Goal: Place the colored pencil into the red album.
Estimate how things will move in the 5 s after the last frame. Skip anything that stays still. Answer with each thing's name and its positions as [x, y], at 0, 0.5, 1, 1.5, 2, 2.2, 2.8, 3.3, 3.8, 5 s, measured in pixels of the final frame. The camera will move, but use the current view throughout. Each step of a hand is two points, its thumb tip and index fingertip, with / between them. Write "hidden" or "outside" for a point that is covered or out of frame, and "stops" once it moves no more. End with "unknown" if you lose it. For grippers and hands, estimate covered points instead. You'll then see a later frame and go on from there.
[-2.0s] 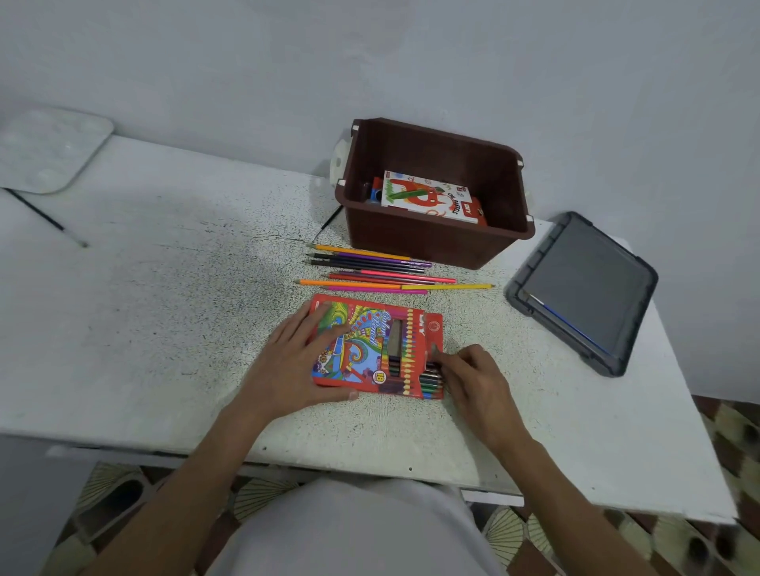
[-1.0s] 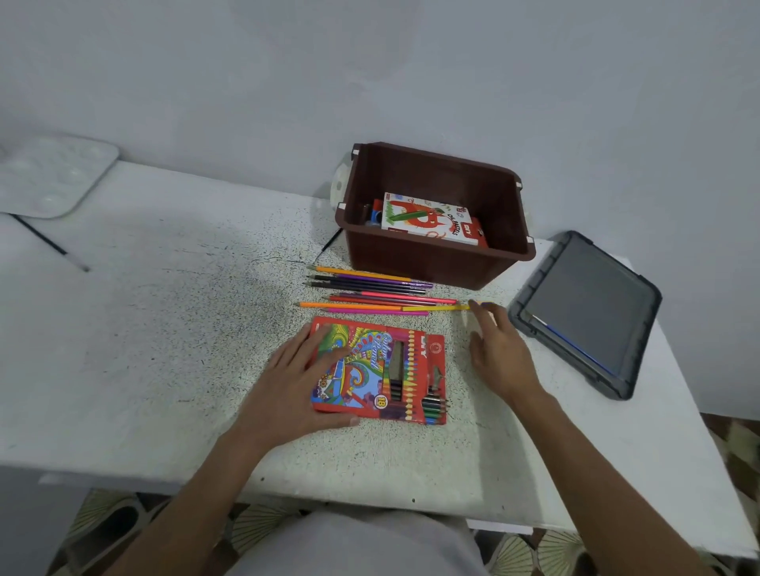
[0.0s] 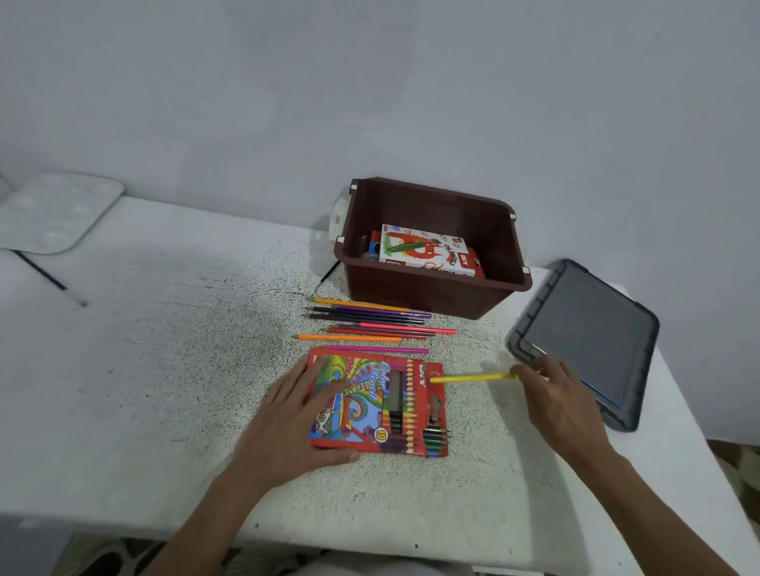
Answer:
yellow pencil: [477, 378] [439, 396] [397, 408] stops
bright orange pencil: [347, 337] [347, 337] [347, 337] [347, 337] [347, 337] [347, 337] [343, 334] [323, 342] [373, 381] [395, 404]
left hand: [359, 455]/[347, 376] [359, 455]/[347, 377] [361, 456]/[349, 377] [360, 455]/[349, 377] [327, 382]/[325, 361] [305, 349]/[315, 333] [307, 347]/[304, 330] [370, 354]/[366, 351] [389, 390]/[389, 385] [325, 403]/[318, 379]
right hand: [530, 396]/[519, 378] [476, 418]/[472, 409] [449, 416]/[431, 404] [445, 417]/[432, 414] [446, 407]/[435, 393] [447, 408]/[438, 391] [441, 408]/[437, 391] [426, 383]/[421, 360] [433, 400]/[428, 388] [446, 416]/[434, 404]

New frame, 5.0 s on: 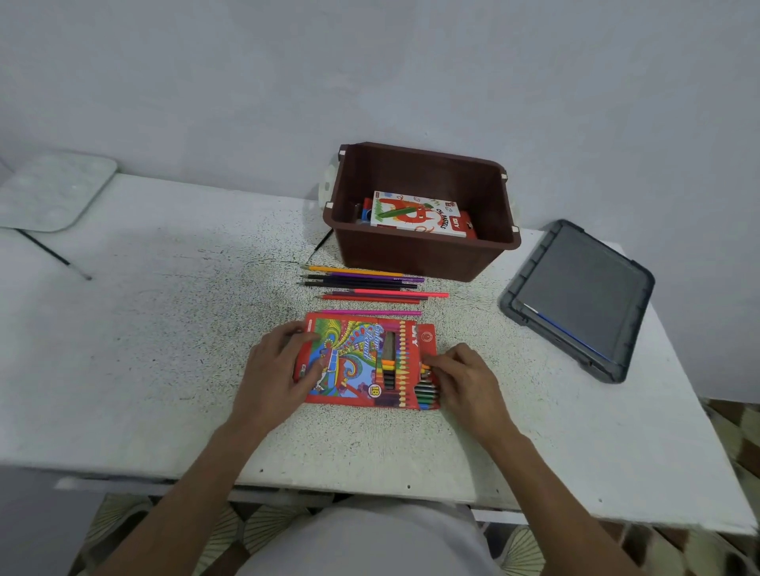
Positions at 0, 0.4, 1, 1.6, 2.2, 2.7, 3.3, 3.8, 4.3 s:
magenta pencil: [370, 312] [370, 312] [369, 305] [377, 294] [340, 322] [440, 341] [397, 357] [385, 358] [385, 358]
left hand: [320, 362]/[314, 341] [325, 343]/[320, 326] [340, 312]/[335, 302] [348, 295]/[346, 288] [377, 341]/[371, 333] [338, 335]/[334, 327] [314, 351]/[308, 332] [310, 339]/[306, 326] [326, 296]/[327, 287]
right hand: [437, 372]/[425, 361] [440, 369]/[431, 346] [437, 373]/[430, 348] [435, 372]/[430, 346] [406, 352]/[400, 327] [490, 358]/[485, 347] [462, 370]/[458, 358] [437, 373]/[428, 355] [442, 362]/[430, 333]

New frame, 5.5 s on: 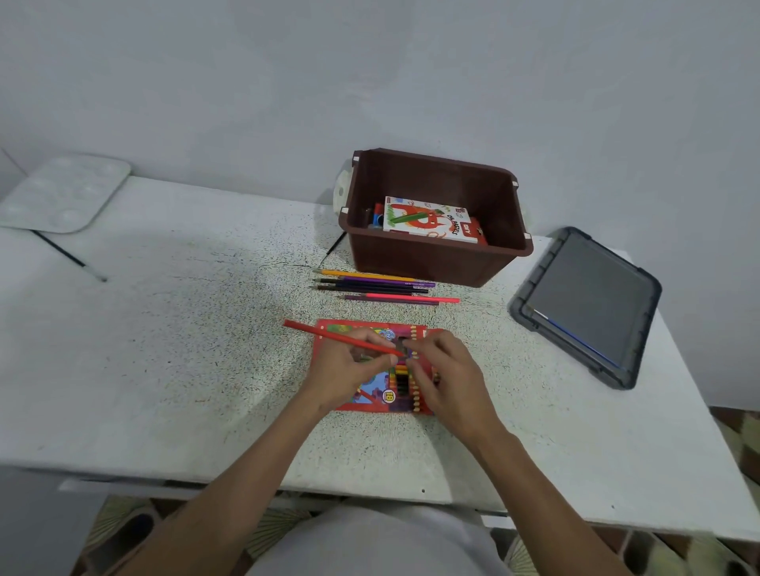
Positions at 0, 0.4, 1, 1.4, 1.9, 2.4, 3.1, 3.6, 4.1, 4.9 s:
red pencil: [344, 338] [399, 350] [502, 351] [498, 348] [395, 357] [397, 358] [397, 358] hidden hidden hidden
plum pencil: [389, 300] [389, 300] [389, 300] [389, 300] [389, 300] [389, 300] [394, 304] [363, 322] [380, 345] [437, 352]
left hand: [395, 360]/[391, 350] [386, 353]/[380, 339] [323, 357]/[319, 340] [322, 358]/[318, 341] [321, 358]/[318, 341] [337, 313]/[343, 306] [349, 299]/[355, 287] [399, 335]/[395, 327] [404, 351]/[398, 342] [327, 349]/[324, 338]
right hand: [412, 360]/[406, 341] [454, 364]/[450, 354] [562, 353]/[556, 346] [552, 352]/[546, 344] [438, 375]/[437, 355] [445, 369]/[437, 350] [446, 364]/[442, 348] [421, 353]/[418, 331] [435, 351]/[434, 343] [487, 365]/[483, 353]

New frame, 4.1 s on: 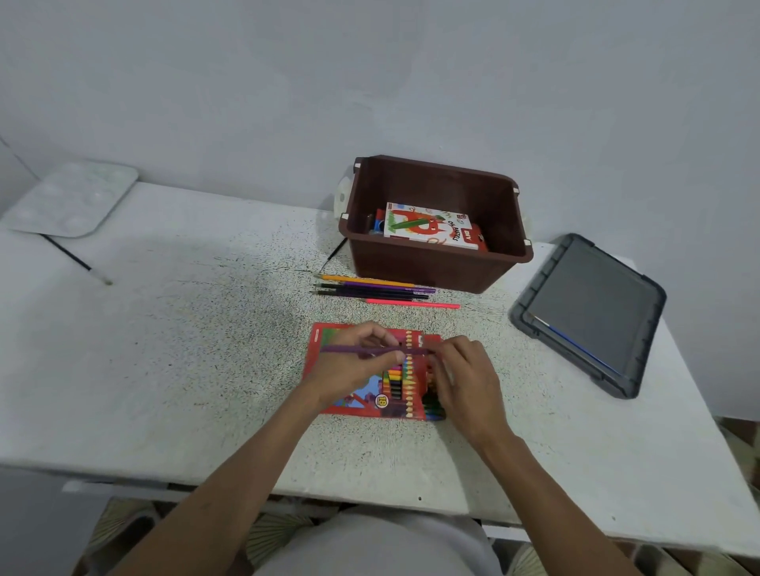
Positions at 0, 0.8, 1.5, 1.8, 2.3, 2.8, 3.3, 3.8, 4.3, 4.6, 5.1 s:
plum pencil: [378, 350] [436, 358] [395, 358] hidden hidden hidden hidden hidden hidden hidden hidden
neon pink pencil: [412, 304] [412, 304] [412, 304] [412, 303] [411, 322] [331, 306] [403, 340] [478, 358] [396, 353] stops
left hand: [401, 357]/[395, 348] [326, 354]/[323, 343] [328, 323]/[334, 315] [359, 308]/[378, 288] [369, 307]/[372, 300] [380, 326]/[381, 318] [372, 333]/[374, 327] [329, 349]/[329, 339] [331, 352]/[328, 341] [312, 319]/[317, 312] [324, 302]/[327, 292]
right hand: [433, 357]/[432, 349] [487, 372]/[483, 360] [444, 367]/[437, 352] [446, 367]/[436, 351] [449, 369]/[437, 352] [427, 354]/[424, 338] [457, 355]/[455, 345] [527, 371]/[525, 361] [442, 379]/[439, 353] [448, 377]/[443, 353] [448, 374]/[444, 347]

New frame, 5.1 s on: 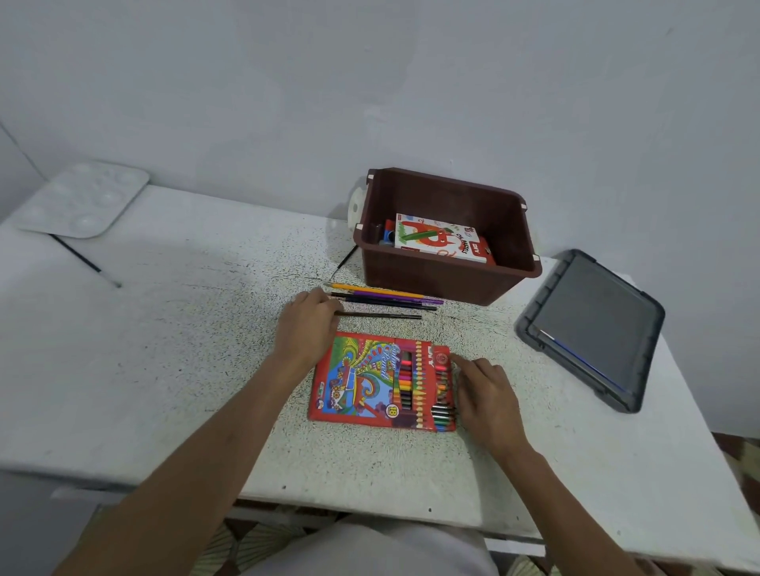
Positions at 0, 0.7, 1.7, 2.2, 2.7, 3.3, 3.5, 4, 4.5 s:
dark brown pencil: [372, 315] [349, 322] [495, 365] [407, 359] hidden hidden hidden hidden hidden
charcoal pencil with white lettering: [391, 304] [391, 304] [391, 304] [391, 304] [391, 304] [386, 312] [362, 297] [384, 335] [494, 360]
left hand: [335, 311]/[338, 300] [390, 346]/[392, 337] [327, 345]/[331, 337] [337, 338]/[342, 330] [347, 303]/[353, 287] [350, 322]/[362, 306] [382, 323]/[385, 319] [423, 359]/[420, 349] [343, 340]/[343, 334]
right hand: [457, 385]/[454, 358] [438, 367]/[437, 344] [558, 377]/[555, 368] [461, 374]/[455, 359] [466, 389]/[460, 360] [470, 377]/[467, 349] [462, 368]/[461, 344] [439, 363]/[434, 350] [553, 374]/[549, 364]

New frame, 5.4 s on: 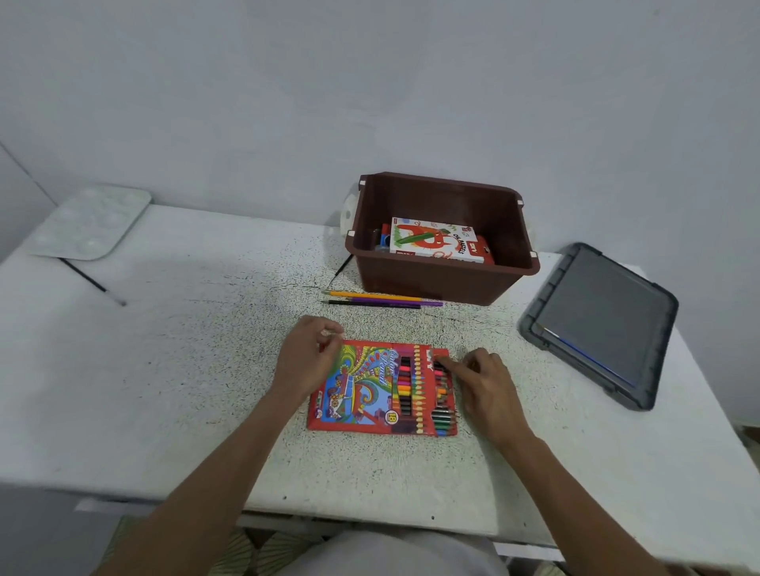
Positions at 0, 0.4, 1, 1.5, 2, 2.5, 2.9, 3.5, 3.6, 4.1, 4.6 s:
black pencil: [372, 305] [372, 305] [357, 301] [359, 333] [467, 350] [444, 359] [405, 357] hidden hidden hidden hidden
purple pencil: [395, 302] [395, 302] [395, 302] [395, 302] [395, 302] [395, 302] [395, 302] [395, 302] [395, 303] [388, 313] [335, 338]
amber yellow pencil: [373, 296] [373, 296] [373, 296] [373, 296] [373, 296] [373, 296] [373, 296] [373, 296] [375, 296] [377, 310] [370, 307]
left hand: [336, 334]/[340, 330] [336, 315]/[344, 293] [350, 311]/[349, 306] [390, 350]/[386, 341] [335, 338]/[334, 334] [332, 359]/[328, 348] [332, 360]/[328, 349] [350, 318]/[361, 296] [350, 318]/[362, 295] [353, 319]/[355, 311] [375, 352]/[368, 342]
right hand: [452, 388]/[445, 358] [451, 383]/[449, 351] [458, 375]/[453, 346] [420, 357]/[417, 339] [521, 370]/[514, 360] [495, 369]/[491, 359] [445, 378]/[438, 355] [452, 377]/[443, 351] [452, 377]/[444, 350] [453, 375]/[444, 350] [422, 364]/[420, 340]

